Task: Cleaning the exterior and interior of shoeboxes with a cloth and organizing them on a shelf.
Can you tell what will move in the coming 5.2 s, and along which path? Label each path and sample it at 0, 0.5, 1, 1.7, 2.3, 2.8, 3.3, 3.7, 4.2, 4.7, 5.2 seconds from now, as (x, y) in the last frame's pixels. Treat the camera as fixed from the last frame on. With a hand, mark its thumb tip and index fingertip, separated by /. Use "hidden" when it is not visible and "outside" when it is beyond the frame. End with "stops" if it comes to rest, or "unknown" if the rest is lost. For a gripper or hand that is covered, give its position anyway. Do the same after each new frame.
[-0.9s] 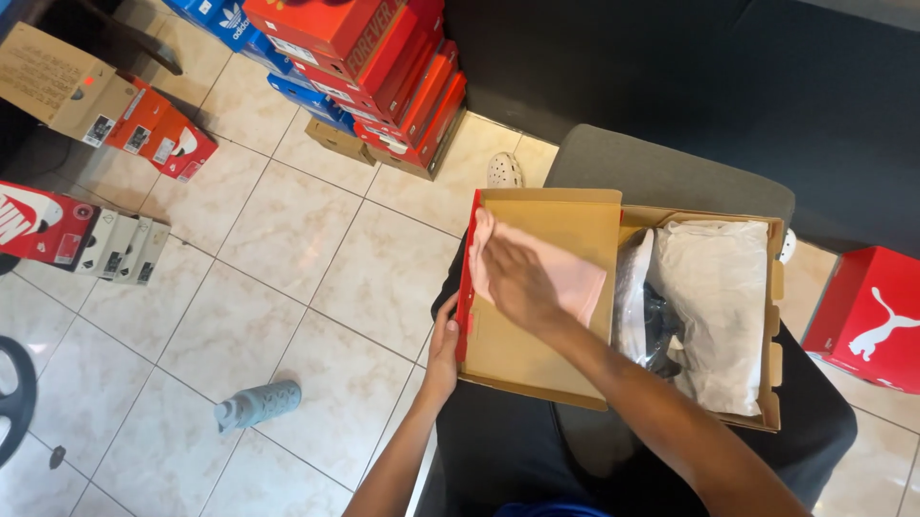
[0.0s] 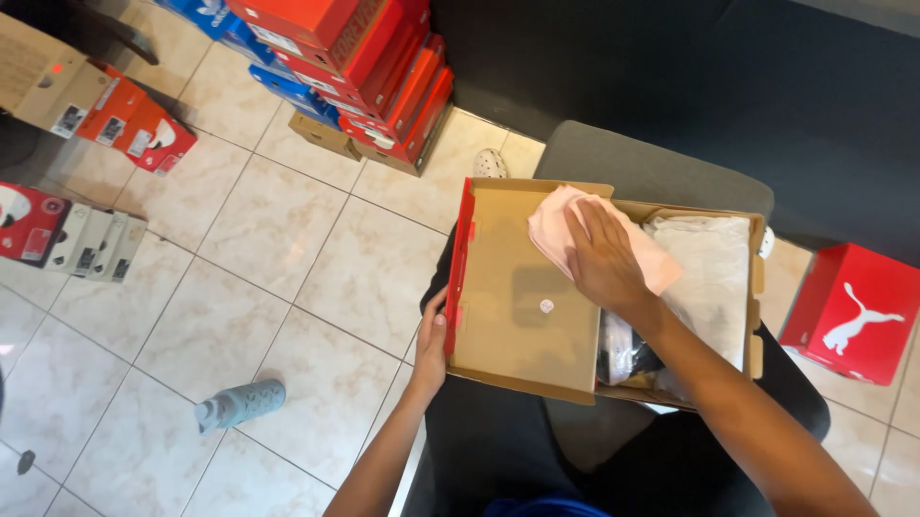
pink cloth: (597, 241) (512, 274) (507, 341) (504, 346) (511, 259) (527, 238) (592, 221) (527, 255) (520, 312) (577, 238) (544, 341)
right hand: (568, 250)/(564, 211) (463, 287)/(458, 242) (455, 379)/(442, 329) (459, 364)/(452, 348) (509, 234)/(513, 208) (474, 242)/(465, 204) (555, 235)/(550, 194) (472, 263)/(467, 225) (490, 342)/(465, 309) (567, 264)/(538, 231) (511, 382)/(482, 363)

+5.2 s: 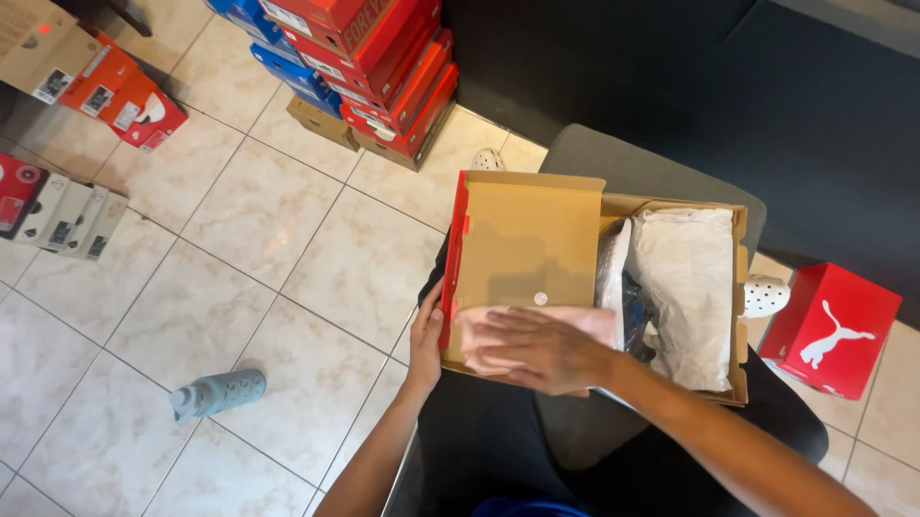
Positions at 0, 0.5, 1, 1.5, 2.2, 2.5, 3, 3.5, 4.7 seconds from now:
pink cloth: (539, 337) (515, 355) (563, 375) (539, 388) (543, 389) (516, 379) (530, 380) (508, 244) (802, 423)
red Puma shoebox with hinged lid: (595, 290) (596, 294) (595, 292) (591, 293) (593, 292) (592, 290) (594, 289) (590, 286) (676, 296)
left hand: (434, 307)/(441, 276) (431, 312)/(437, 281) (438, 311)/(444, 283) (435, 312)/(442, 283) (435, 310)/(440, 281) (433, 310)/(439, 282) (432, 311)/(441, 281) (431, 307)/(439, 279) (661, 415)/(683, 372)
right hand: (504, 377)/(476, 356) (464, 390)/(445, 361) (511, 401)/(491, 379) (480, 402)/(457, 380) (494, 394)/(471, 371) (463, 364)/(442, 362) (492, 386)/(484, 372) (477, 265)/(464, 223) (807, 466)/(777, 456)

